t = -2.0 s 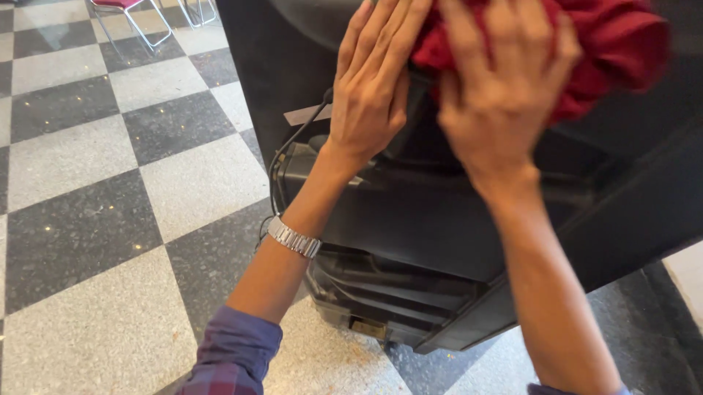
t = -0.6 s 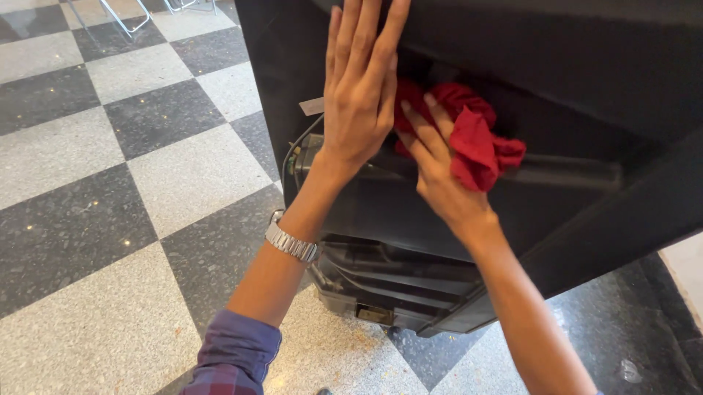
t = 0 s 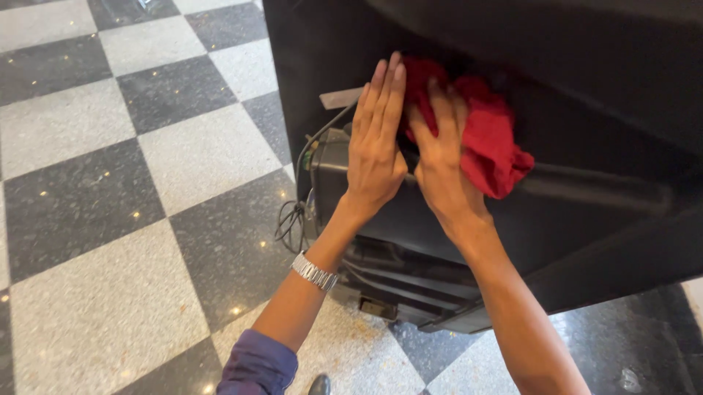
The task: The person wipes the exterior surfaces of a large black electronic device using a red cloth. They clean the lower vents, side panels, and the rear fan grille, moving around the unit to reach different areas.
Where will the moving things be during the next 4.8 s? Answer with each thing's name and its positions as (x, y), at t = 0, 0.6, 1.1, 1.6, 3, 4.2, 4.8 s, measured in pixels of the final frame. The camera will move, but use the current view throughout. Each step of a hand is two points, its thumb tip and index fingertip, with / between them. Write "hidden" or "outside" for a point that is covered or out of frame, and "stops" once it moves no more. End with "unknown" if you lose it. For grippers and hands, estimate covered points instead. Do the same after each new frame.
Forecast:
red cloth: (470, 126) (591, 165) (532, 218) (464, 203) (492, 200) (466, 175) (447, 160)
left hand: (386, 133)/(397, 70) (389, 138)/(397, 82) (392, 151)/(402, 115) (398, 154)/(408, 128) (412, 177)/(422, 137) (392, 159)/(396, 123) (381, 160)/(393, 114)
right hand: (432, 143)/(413, 107) (534, 173)/(545, 136) (493, 224)/(482, 200) (422, 208)/(412, 185) (444, 212)/(435, 181) (413, 191)/(408, 151) (387, 167)/(394, 127)

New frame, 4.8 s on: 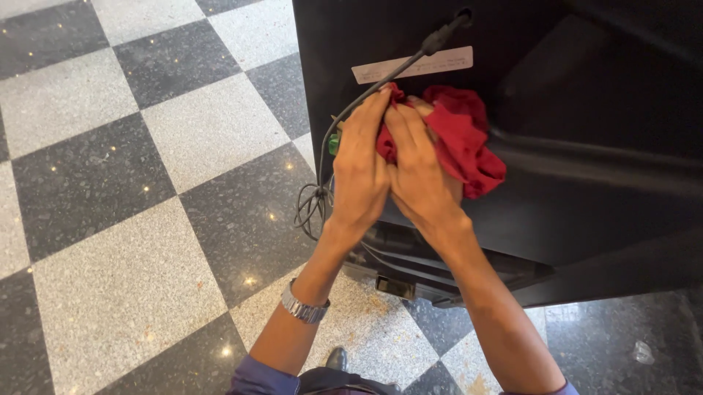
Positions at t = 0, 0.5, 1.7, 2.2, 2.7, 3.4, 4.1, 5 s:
red cloth: (448, 137) (463, 171) (337, 129) (358, 145) (413, 142) (407, 141) (457, 141) (273, 101)
left hand: (378, 143)/(388, 91) (437, 192)/(420, 133) (335, 113)/(327, 88) (368, 131)/(345, 103) (415, 140)/(410, 105) (420, 136)/(408, 100) (473, 138)/(453, 85) (285, 93)/(250, 46)
right hand: (384, 149)/(389, 105) (439, 199)/(441, 147) (479, 165)/(461, 137) (479, 158)/(459, 132) (473, 153)/(462, 133) (482, 157)/(467, 134) (514, 151)/(533, 126) (401, 150)/(374, 126)

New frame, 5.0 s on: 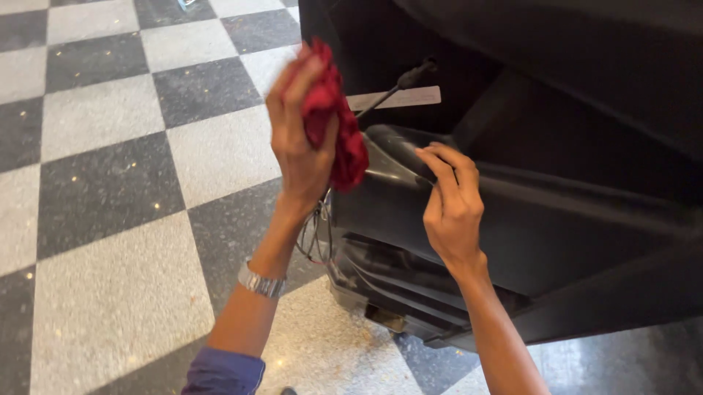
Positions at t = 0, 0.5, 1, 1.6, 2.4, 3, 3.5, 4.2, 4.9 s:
red cloth: (333, 118) (394, 59) (375, 17) outside outside outside outside (362, 16) (347, 12)
left hand: (342, 113)/(324, 69) (412, 75)/(433, 34) (406, 38)/outside outside (396, 11)/outside (376, 6)/outside (389, 13)/outside (376, 29)/outside (339, 38)/(349, 6)
right hand: (444, 176)/(422, 151) (430, 148)/(413, 128) (436, 148)/(418, 128) (407, 124)/(392, 103) (324, 52)/(387, 39) (297, 51)/(385, 51) (303, 59)/(367, 34) (336, 71)/(358, 41) (315, 8)/outside

